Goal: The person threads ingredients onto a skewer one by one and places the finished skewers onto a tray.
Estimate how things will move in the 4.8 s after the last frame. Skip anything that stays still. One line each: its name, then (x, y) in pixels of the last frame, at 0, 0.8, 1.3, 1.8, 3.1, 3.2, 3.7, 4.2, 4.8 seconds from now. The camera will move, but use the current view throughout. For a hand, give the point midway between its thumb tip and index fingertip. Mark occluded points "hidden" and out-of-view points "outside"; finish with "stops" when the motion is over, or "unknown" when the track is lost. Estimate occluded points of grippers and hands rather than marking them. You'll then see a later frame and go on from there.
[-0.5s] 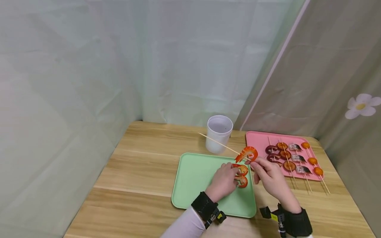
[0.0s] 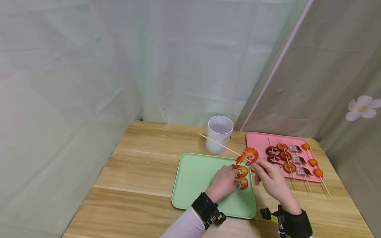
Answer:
orange shrimp: (243, 183) (240, 182) (238, 180) (237, 180) (215, 144) (211, 141) (199, 133) (200, 134) (204, 135)
left hand: (233, 181) (231, 183) (230, 181) (230, 178) (209, 145) (205, 142) (192, 132) (193, 132) (195, 135)

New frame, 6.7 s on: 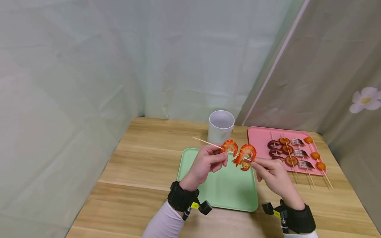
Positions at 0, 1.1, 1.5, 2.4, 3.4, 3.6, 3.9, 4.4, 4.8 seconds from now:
wooden skewer with shrimp: (242, 157) (242, 157) (240, 156) (250, 146) (250, 147) stops
orange shrimp: (230, 147) (231, 150) (229, 148) (241, 137) (240, 138) stops
orange shrimp: (245, 165) (245, 165) (245, 165) (245, 165) (243, 166) (242, 166) (240, 163) (224, 146) (201, 126)
left hand: (221, 156) (229, 156) (229, 153) (236, 163) (233, 163) (232, 163) (230, 162) (219, 149) (197, 130)
right hand: (246, 165) (244, 164) (242, 164) (254, 156) stops

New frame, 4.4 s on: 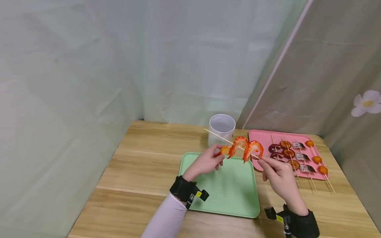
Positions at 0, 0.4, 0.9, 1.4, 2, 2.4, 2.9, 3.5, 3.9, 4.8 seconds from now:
wooden skewer with shrimp: (248, 153) (249, 152) (245, 155) (245, 154) (245, 154) (245, 156) (244, 154) (245, 155) (258, 150) (270, 154)
orange shrimp: (239, 144) (239, 144) (236, 148) (236, 147) (236, 147) (236, 148) (235, 148) (236, 149) (248, 143) (268, 150)
orange shrimp: (225, 151) (201, 130) (197, 128) (199, 128) (200, 129) (203, 129) (212, 133) (222, 141) (236, 135) (265, 141)
left hand: (219, 153) (197, 135) (193, 133) (193, 134) (194, 134) (197, 137) (204, 147) (215, 152) (215, 146) (208, 142)
right hand: (252, 162) (254, 162) (251, 164) (250, 163) (251, 164) (250, 164) (248, 165) (250, 165) (263, 161) (266, 166)

